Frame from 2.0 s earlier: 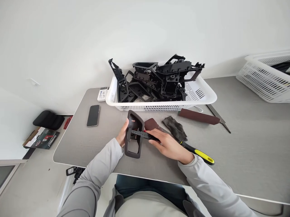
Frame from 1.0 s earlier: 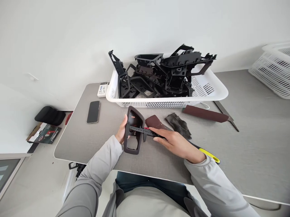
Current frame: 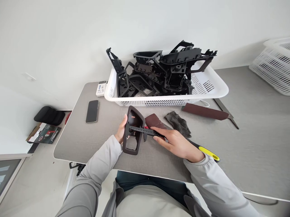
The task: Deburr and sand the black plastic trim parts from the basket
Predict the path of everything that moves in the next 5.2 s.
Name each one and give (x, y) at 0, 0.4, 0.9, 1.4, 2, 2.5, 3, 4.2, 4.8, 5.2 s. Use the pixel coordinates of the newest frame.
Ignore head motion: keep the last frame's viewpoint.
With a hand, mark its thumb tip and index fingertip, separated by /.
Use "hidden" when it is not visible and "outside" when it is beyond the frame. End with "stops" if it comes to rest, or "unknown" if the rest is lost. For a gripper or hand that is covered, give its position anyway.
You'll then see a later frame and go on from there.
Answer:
black plastic trim bezel: (133, 130) (133, 130) (127, 124) (127, 124) (127, 125) (127, 125) (129, 129) (129, 129) (123, 122) (118, 120)
black caliper: (150, 132) (150, 132) (147, 140) (146, 142) (146, 143) (146, 143) (153, 127) (155, 132) (156, 130) (153, 131)
left hand: (126, 112)/(136, 118) (126, 112)/(136, 118) (117, 109)/(130, 111) (116, 109)/(128, 111) (117, 109)/(129, 111) (118, 109)/(129, 111) (127, 112)/(133, 118) (128, 113)/(134, 117) (111, 113)/(119, 110) (103, 117)/(112, 111)
right hand: (154, 136)/(148, 128) (154, 136)/(148, 127) (147, 145)/(156, 146) (147, 145)/(149, 144) (148, 146)/(142, 139) (147, 147)/(142, 140) (154, 132)/(152, 123) (152, 135)/(151, 125) (154, 133)/(151, 124) (151, 135)/(150, 121)

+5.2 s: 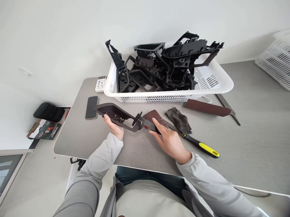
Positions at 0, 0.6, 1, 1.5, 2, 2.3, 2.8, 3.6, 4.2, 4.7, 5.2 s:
black plastic trim bezel: (118, 116) (118, 116) (121, 113) (138, 119) (145, 125) (145, 126) (142, 128) (133, 122) (133, 122) (132, 121) (126, 113)
black caliper: (154, 127) (154, 127) (158, 131) (158, 133) (158, 133) (158, 132) (155, 136) (159, 127) (159, 129) (163, 124) (162, 124)
left hand: (103, 114)/(112, 107) (101, 114)/(110, 106) (115, 114)/(116, 104) (140, 124)/(140, 120) (145, 134)/(137, 113) (131, 115)/(138, 114) (136, 116)/(146, 120) (129, 110)/(137, 113) (130, 111)/(137, 115) (129, 111)/(136, 112) (130, 116)/(124, 109)
right hand: (151, 131)/(151, 117) (151, 132)/(150, 121) (152, 135)/(149, 122) (152, 136)/(152, 122) (152, 135)/(149, 127) (151, 135)/(150, 128) (150, 138)/(147, 130) (154, 129)/(153, 120) (153, 131)/(151, 121) (157, 125)/(157, 118) (157, 125)/(160, 118)

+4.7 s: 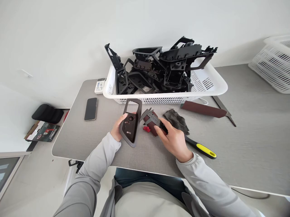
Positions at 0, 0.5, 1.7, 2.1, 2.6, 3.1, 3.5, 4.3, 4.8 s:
black plastic trim bezel: (131, 122) (125, 115) (121, 115) (126, 116) (144, 141) (136, 143) (134, 141) (138, 146) (133, 151)
black caliper: (161, 125) (160, 126) (167, 120) (174, 116) stops
file with yellow and black handle: (188, 140) (188, 140) (188, 140) (188, 140) (188, 140) hidden hidden (175, 131) (186, 137)
left hand: (128, 113)/(135, 114) (129, 118)/(123, 110) (120, 118)/(117, 110) (118, 114)/(126, 111) (117, 111)/(118, 112) (143, 124)/(141, 124) (136, 122)/(140, 118) (142, 134)/(147, 122) (149, 143)/(151, 129)
right hand: (155, 126)/(156, 119) (155, 126)/(158, 119) (162, 120)/(163, 114) (158, 123)/(156, 111) (156, 120)/(154, 125) (162, 117)/(160, 119) (162, 119)/(160, 119) (156, 125)/(148, 121) (151, 134)/(143, 132)

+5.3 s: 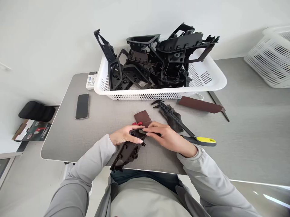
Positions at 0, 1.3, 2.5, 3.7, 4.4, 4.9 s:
black plastic trim bezel: (128, 151) (129, 147) (131, 145) (127, 155) (125, 155) (125, 155)
left hand: (144, 143)/(147, 128) (141, 125)/(139, 128) (136, 126)/(140, 122) (143, 130)/(134, 139) (142, 142)/(138, 145) (141, 140)/(138, 142)
right hand: (147, 133)/(140, 131) (148, 131)/(141, 127) (152, 125)/(146, 120) (150, 134)/(141, 130) (150, 141)/(142, 140) (150, 142)/(141, 141)

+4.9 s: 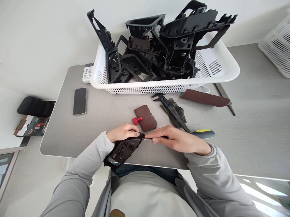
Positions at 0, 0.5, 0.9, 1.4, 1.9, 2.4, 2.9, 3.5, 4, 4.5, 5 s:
black plastic trim bezel: (124, 151) (126, 152) (125, 152) (125, 153) (125, 153) (139, 140) (140, 140) (140, 143) (140, 147) (141, 146) (144, 149)
file with yellow and black handle: (186, 135) (180, 134) (180, 133) (181, 133) (181, 133) (173, 125) (186, 127) (163, 152) (156, 148) stops
left hand: (141, 136)/(138, 138) (141, 126)/(129, 134) (138, 127)/(127, 135) (135, 129)/(127, 134) (135, 128)/(128, 135) (136, 116)/(139, 119) (137, 116)/(137, 118) (139, 117)/(139, 121) (136, 120)/(138, 119) stops
right hand: (151, 138)/(141, 136) (153, 133)/(143, 129) (153, 131)/(144, 127) (152, 129)/(144, 125) (153, 129)/(144, 124) (158, 120)/(150, 116) (189, 93)/(183, 96) (144, 117)/(142, 123) (142, 123)/(144, 125) (142, 122)/(145, 125) (142, 123)/(146, 126)

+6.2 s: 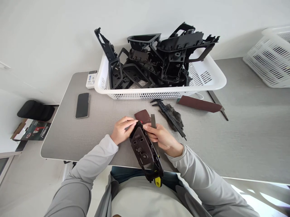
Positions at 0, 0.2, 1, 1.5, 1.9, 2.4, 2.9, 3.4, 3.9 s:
black plastic trim bezel: (145, 152) (146, 152) (145, 152) (145, 152) (145, 150) (145, 153) (140, 146) (131, 146) (137, 135)
file with yellow and black handle: (156, 146) (156, 147) (155, 146) (156, 147) (155, 147) (156, 150) (156, 148) (163, 150) (216, 111)
left hand: (135, 123)/(139, 122) (134, 123)/(139, 123) (135, 124)/(139, 123) (135, 121)/(138, 122) (136, 121)/(136, 122) (142, 125)/(141, 127) (140, 125)/(138, 125) (134, 116)/(136, 113) (129, 84)/(141, 89)
right hand: (143, 125)/(146, 129) (143, 125)/(146, 129) (143, 125)/(149, 130) (143, 125)/(147, 129) (143, 124)/(146, 128) (140, 127)/(143, 130) (139, 126)/(142, 132) (143, 121)/(141, 127) (163, 86)/(147, 107)

